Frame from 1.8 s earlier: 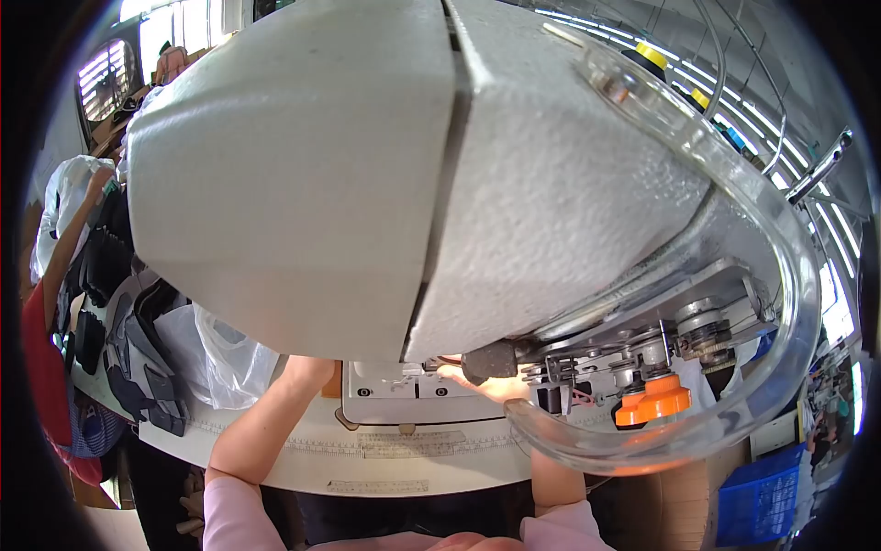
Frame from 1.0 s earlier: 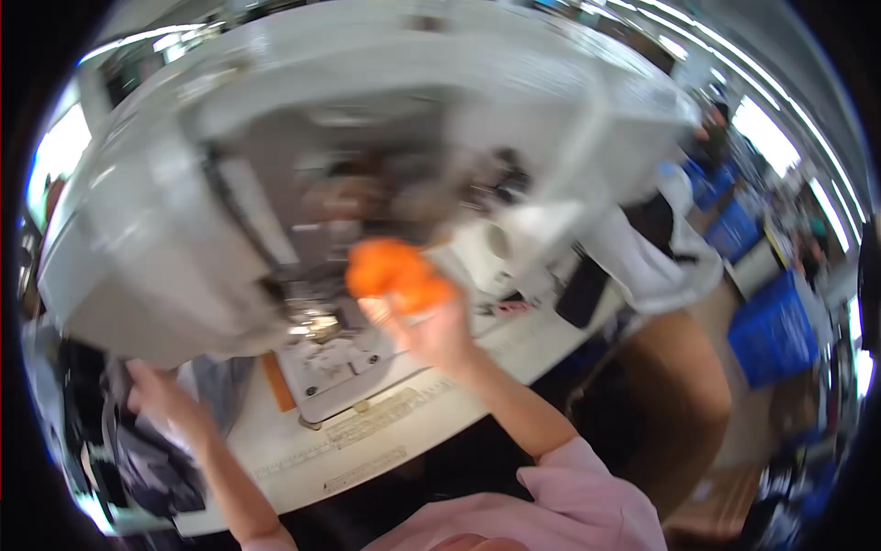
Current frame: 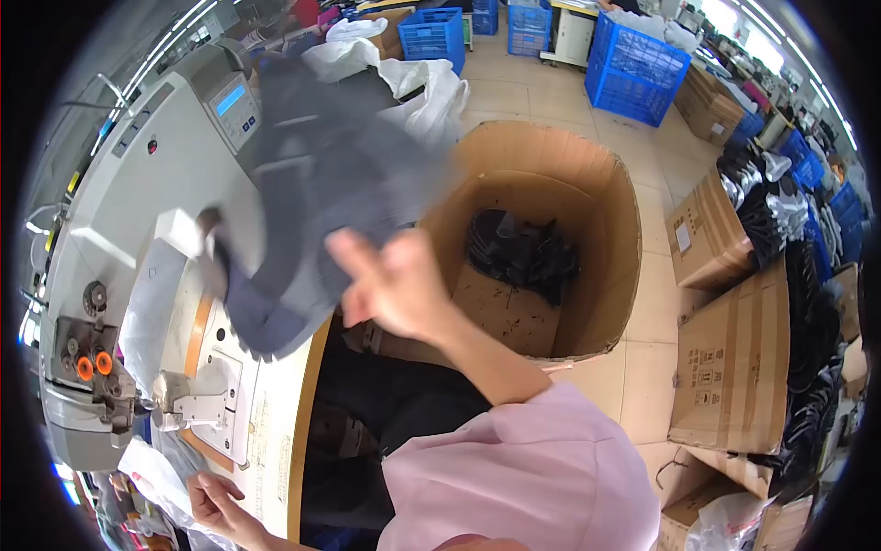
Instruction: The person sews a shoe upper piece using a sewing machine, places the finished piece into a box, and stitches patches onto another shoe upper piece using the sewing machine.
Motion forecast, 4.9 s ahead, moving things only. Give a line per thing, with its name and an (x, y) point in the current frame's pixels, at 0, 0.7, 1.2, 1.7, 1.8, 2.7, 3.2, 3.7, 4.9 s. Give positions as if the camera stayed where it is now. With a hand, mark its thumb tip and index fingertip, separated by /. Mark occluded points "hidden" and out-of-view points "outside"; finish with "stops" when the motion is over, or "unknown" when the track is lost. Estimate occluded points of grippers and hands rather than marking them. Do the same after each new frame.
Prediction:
brown and black shoe upper: (319, 193) (487, 223) hidden hidden hidden hidden hidden hidden hidden
brown and black shoe upper: outside outside outside outside outside outside outside (214, 473) (202, 449)
left hand: (197, 474)/(222, 496) (199, 499)/(216, 506) unknown
right hand: (335, 238)/(366, 302) (500, 229)/(500, 236) unknown

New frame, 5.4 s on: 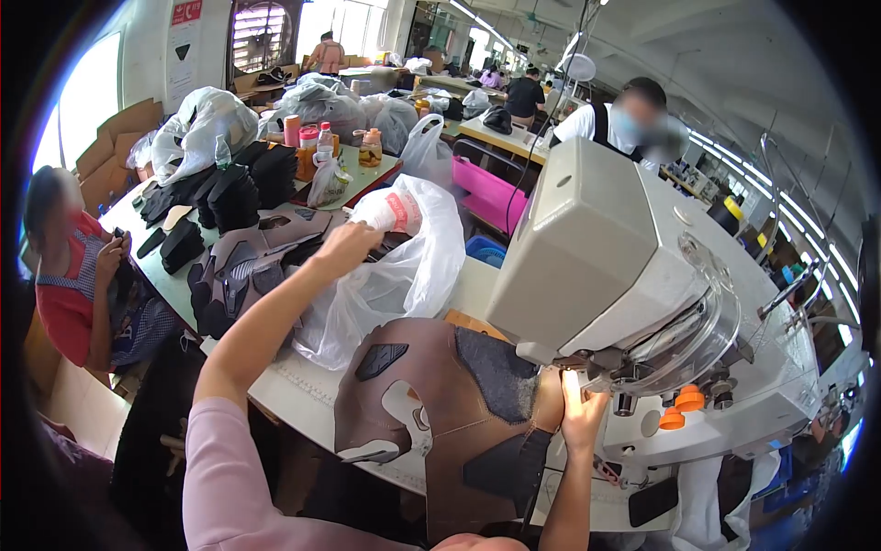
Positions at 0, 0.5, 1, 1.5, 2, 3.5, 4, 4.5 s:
brown and black shoe upper: (454, 410) (461, 435) (478, 439) (474, 441) (471, 440) (474, 440) (470, 438) (489, 427)
black patch: hidden (488, 396) (499, 399) (499, 399) (500, 396) (504, 395) (501, 393) (506, 388)
left hand: (366, 245)/(372, 241) (469, 425)/(479, 428) (487, 437)/(523, 406) (487, 430)/(522, 401) (489, 429)/(521, 400) (497, 416)/(527, 393) (485, 416)/(521, 392) (493, 416)/(528, 386)
right hand: (567, 377)/(572, 368) (549, 402)/(559, 398) (538, 411)/(552, 403) (542, 403)/(551, 400) (536, 403)/(542, 405) (533, 404)/(543, 389) (529, 408)/(538, 392) (503, 511)/(480, 524)

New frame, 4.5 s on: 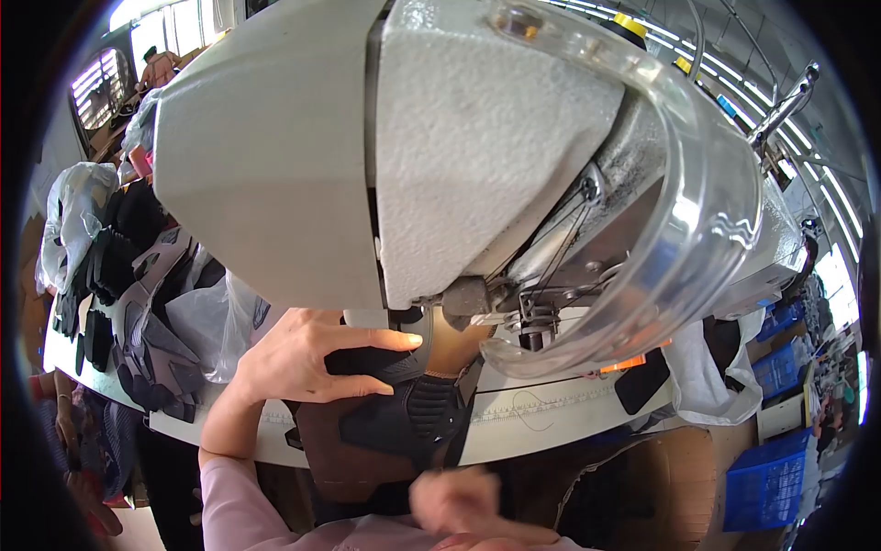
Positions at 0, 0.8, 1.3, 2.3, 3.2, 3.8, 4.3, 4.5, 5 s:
brown and black shoe upper: (380, 409) (396, 405) (396, 398) (406, 385) (404, 381) (406, 383) (412, 382) (414, 384) (421, 385)
black patch: (381, 353) (383, 350) (383, 346) (383, 339) (382, 331) hidden hidden hidden hidden
left hand: (384, 391)/(406, 342) (393, 389)/(402, 337) (395, 380)/(403, 325) (392, 368)/(400, 328) (390, 357)/(378, 306) (395, 357)/(379, 327) (393, 344)/(378, 326) (395, 344)/(382, 327) (401, 337)/(382, 312)
right hand: (443, 499)/(433, 509) (438, 442)/(406, 449) (437, 437)/(411, 446) (447, 429)/(432, 423) (467, 412)/(463, 395) (478, 399)/(480, 378) (475, 393)/(478, 373) (482, 392)/(483, 372) (503, 377)/(492, 354)

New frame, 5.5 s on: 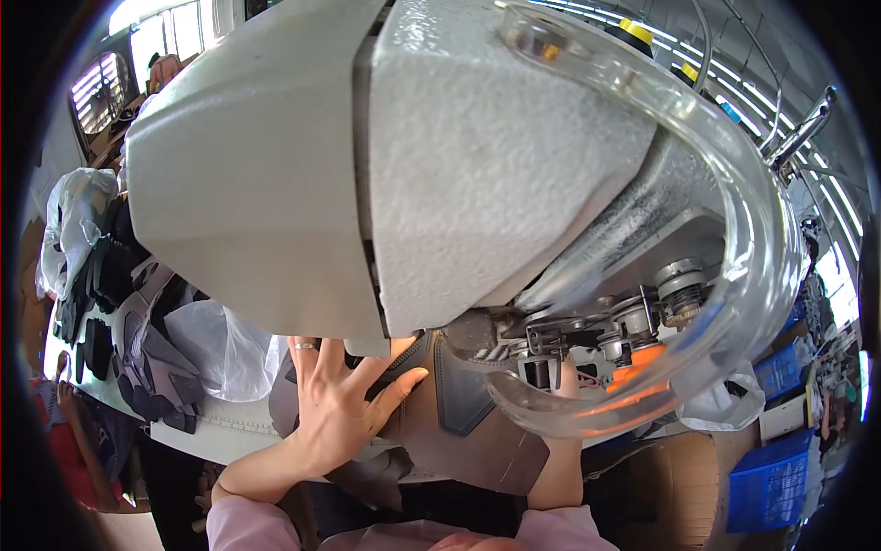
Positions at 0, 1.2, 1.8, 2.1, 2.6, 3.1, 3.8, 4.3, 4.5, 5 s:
brown and black shoe upper: (429, 406) (425, 403) (420, 406) (418, 406) (422, 399) (405, 398) (406, 401) (407, 406) (420, 405) (421, 401)
black patch: (392, 364) (363, 370) (370, 367) (371, 367) (367, 365) (339, 349) (345, 352) (357, 355) (362, 357) (368, 363)
left hand: (415, 377)/(397, 346) (347, 359)/(314, 380) (353, 362)/(300, 380) (352, 362)/(302, 374) (352, 348)/(322, 358) (337, 358)/(298, 368) (323, 341)/(314, 364) (342, 364)/(299, 371) (346, 361)/(302, 367) (343, 362)/(306, 361)
right hand: (555, 363)/(528, 337) (528, 361)/(530, 363) (529, 372)/(524, 371) (528, 370)/(525, 361) (527, 377)/(538, 350) (542, 354)/(540, 342) (535, 348)/(536, 338) (526, 359)/(526, 332) (527, 359)/(531, 336) (521, 356)/(531, 369)

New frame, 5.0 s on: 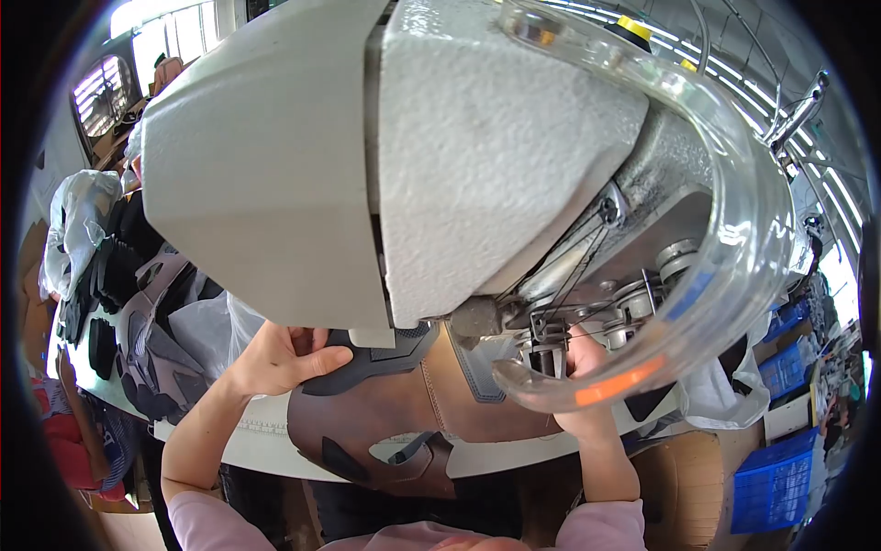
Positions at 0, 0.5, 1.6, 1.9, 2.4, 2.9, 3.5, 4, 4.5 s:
brown and black shoe upper: (424, 394) (422, 391) (437, 399) (438, 396) (444, 392) (429, 397) (424, 399) (422, 399) (424, 392)
black patch: (372, 357) (369, 357) (384, 372) (384, 371) (389, 370) stops
left hand: (347, 356)/(310, 354) (346, 350)/(332, 341) (369, 383)/(336, 404) (369, 383)/(338, 407) (375, 376)/(342, 402) (375, 379)/(339, 402) (377, 379)/(339, 401) (377, 375)/(340, 398) (376, 365)/(341, 389)
right hand: (523, 349)/(533, 362) (530, 355)/(524, 345) (582, 308)/(573, 290) (589, 311)/(583, 293) (595, 340)/(597, 315) (469, 418)/(494, 365) (459, 416)/(492, 361) (460, 407)/(477, 422) (459, 400)/(471, 415)

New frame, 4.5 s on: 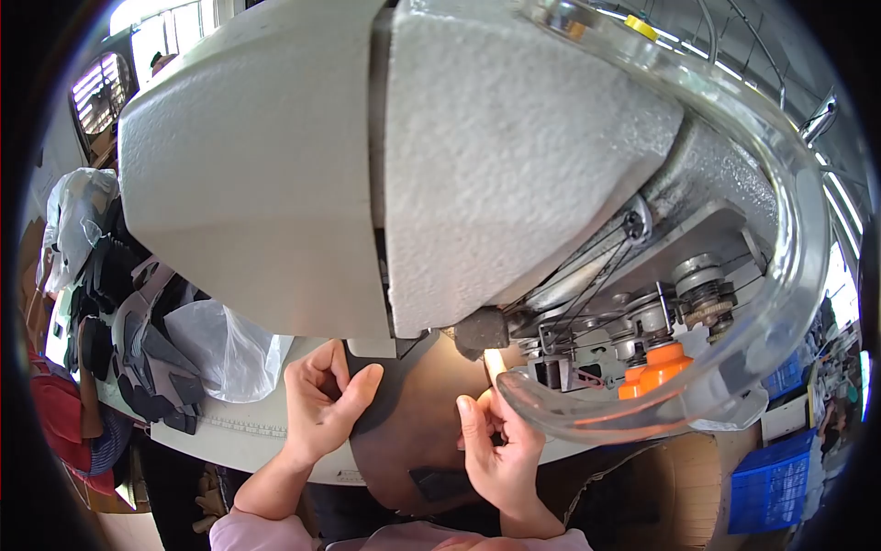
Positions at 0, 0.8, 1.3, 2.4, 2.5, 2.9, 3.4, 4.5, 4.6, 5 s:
brown and black shoe upper: (425, 397) (428, 394) (431, 395) (466, 378) (468, 376) (466, 380) (469, 375) (459, 372) stops
black patch: (388, 369) (384, 368) (393, 369) (413, 378) (414, 377) (411, 380) (413, 372) (418, 368) stops
left hand: (376, 369)/(340, 394) (373, 358)/(340, 386) (379, 358)/(354, 391) (386, 357)/(391, 386) (390, 358)/(394, 387) (369, 349)/(369, 391) (370, 342)/(367, 377) (366, 316)/(365, 305) (367, 317)/(368, 309) (359, 316)/(369, 316)
right hand: (461, 405)/(472, 420) (465, 390)/(475, 411) (473, 389)/(478, 383) (484, 451)/(489, 407) (486, 452)/(479, 429) (480, 448)/(469, 442) (472, 446)/(457, 440) (470, 421)/(455, 409) (465, 421)/(454, 405) (451, 433)/(433, 411)

